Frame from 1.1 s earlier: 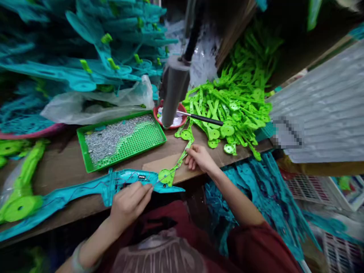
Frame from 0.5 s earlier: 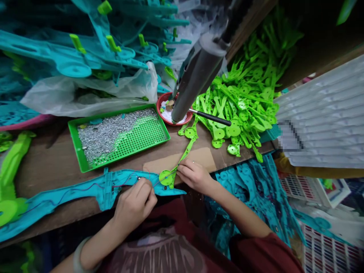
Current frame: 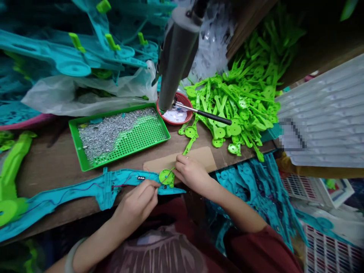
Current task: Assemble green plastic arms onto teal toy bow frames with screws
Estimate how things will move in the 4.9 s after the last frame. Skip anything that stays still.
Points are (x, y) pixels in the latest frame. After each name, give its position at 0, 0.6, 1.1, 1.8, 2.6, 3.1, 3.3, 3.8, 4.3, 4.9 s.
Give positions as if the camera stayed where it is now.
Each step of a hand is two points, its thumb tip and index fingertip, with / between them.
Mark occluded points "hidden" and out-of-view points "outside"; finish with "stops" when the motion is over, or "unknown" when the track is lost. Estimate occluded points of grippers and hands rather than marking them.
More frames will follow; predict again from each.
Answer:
translucent plastic blade insert: hidden hidden hidden hidden hidden hidden hidden (235, 81) (171, 170) (183, 162)
teal toy bow frame: (102, 189) (101, 189) (102, 187) (100, 185) (108, 180) (104, 187) (104, 184) stops
left hand: (158, 192)/(160, 197) (157, 180)/(158, 180) (150, 180)/(152, 185) (148, 189)/(159, 178) (157, 183)/(159, 178) (158, 187)/(162, 178) (154, 187)/(160, 177) (153, 185)/(162, 175) stops
right hand: (173, 170)/(178, 171) (174, 169)/(175, 171) (170, 177)/(170, 177) (171, 184)/(164, 175) (214, 66)/(211, 68) (199, 59)/(198, 63) (201, 51)/(198, 62) (221, 104)/(215, 108) (183, 180)/(179, 170) (190, 173)/(188, 160)

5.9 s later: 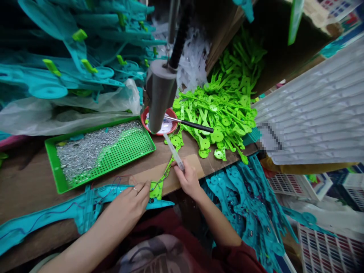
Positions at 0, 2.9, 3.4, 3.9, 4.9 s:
translucent plastic blade insert: (174, 152) (166, 181) stops
green plastic arm cover with disc: hidden (198, 126) (188, 150) (187, 158) (166, 170)
teal toy bow frame: (85, 208) (91, 194) (82, 205) (83, 209) (82, 209)
left hand: (138, 199)/(150, 190) (138, 201)/(148, 193) (139, 207)/(147, 195) stops
right hand: (176, 165)/(174, 164) (209, 148)/(204, 149) (184, 166)/(182, 164) (183, 165)/(183, 155) (151, 202)/(155, 182)

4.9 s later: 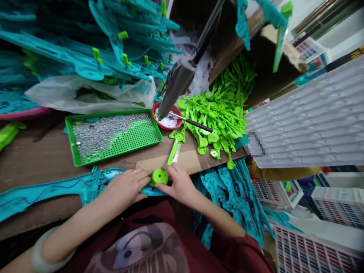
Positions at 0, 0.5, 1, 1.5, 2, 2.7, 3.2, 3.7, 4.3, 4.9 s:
translucent plastic blade insert: (176, 155) (176, 155) (176, 155) (177, 165) (182, 159) (180, 167) (182, 162) (184, 158) (183, 160) (181, 162)
left hand: (146, 189)/(151, 180) (148, 188)/(148, 182) (148, 188)/(155, 181) (149, 189)/(159, 180) (143, 188)/(164, 182) (153, 189)/(163, 179) (174, 164)/(175, 161) (173, 165)/(172, 158) (174, 166)/(174, 163) (172, 169)/(172, 165)
right hand: (156, 184)/(161, 168) (151, 188)/(160, 172) (163, 173)/(169, 163) (175, 177)/(171, 170) (175, 184)/(167, 177) (181, 143)/(178, 142) (183, 140)/(179, 142) stops

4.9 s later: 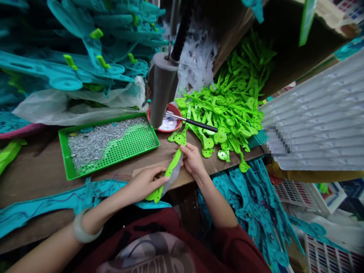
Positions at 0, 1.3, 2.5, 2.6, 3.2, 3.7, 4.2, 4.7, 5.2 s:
translucent plastic blade insert: (173, 174) (176, 176) (169, 179) (170, 178) hidden hidden hidden (166, 179) (167, 176)
green plastic arm cover with disc: (170, 169) (172, 171) (166, 172) (166, 172) (166, 170) (164, 171) (164, 173) stops
teal toy bow frame: (84, 197) (84, 197) (82, 201) (84, 201) (66, 209) (62, 216) (62, 224) (78, 208) (89, 206)
left hand: (168, 179)/(170, 173) (164, 185)/(163, 181) (151, 202)/(162, 192) (150, 202)/(161, 192) (146, 203)/(152, 195) (144, 206)/(148, 198) (142, 213)/(148, 203) (144, 204)/(152, 196) (143, 151)/(145, 141)
right hand: (179, 146)/(177, 148) (180, 148)/(184, 156) (176, 160)/(175, 157) (171, 182)/(166, 177) (159, 197)/(148, 193) (154, 201)/(151, 197) (149, 224)/(161, 200) (166, 155)/(169, 144) (142, 109)/(143, 102)

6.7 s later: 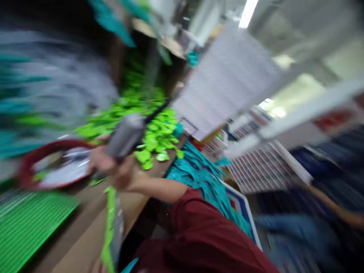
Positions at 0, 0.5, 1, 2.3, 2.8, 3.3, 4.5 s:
translucent plastic blade insert: hidden hidden hidden hidden hidden (111, 238) (117, 231)
green plastic arm cover with disc: hidden hidden hidden hidden hidden (103, 245) (110, 233)
gray electric screwdriver: (123, 140) (142, 144) (161, 148) hidden hidden hidden outside

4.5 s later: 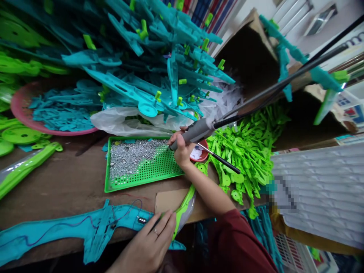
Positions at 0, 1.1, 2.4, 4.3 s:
teal toy bow frame: (100, 229) (126, 212) (107, 219) (116, 214)
gray electric screwdriver: (195, 133) (244, 175) (194, 134) (203, 137)
left hand: (169, 242)/(178, 223) (166, 248)/(176, 227) (166, 237)/(175, 222) (167, 231)/(177, 217)
right hand: (178, 134)/(181, 129) (223, 171)/(225, 165) (176, 136)/(179, 130) (177, 140)/(179, 131)

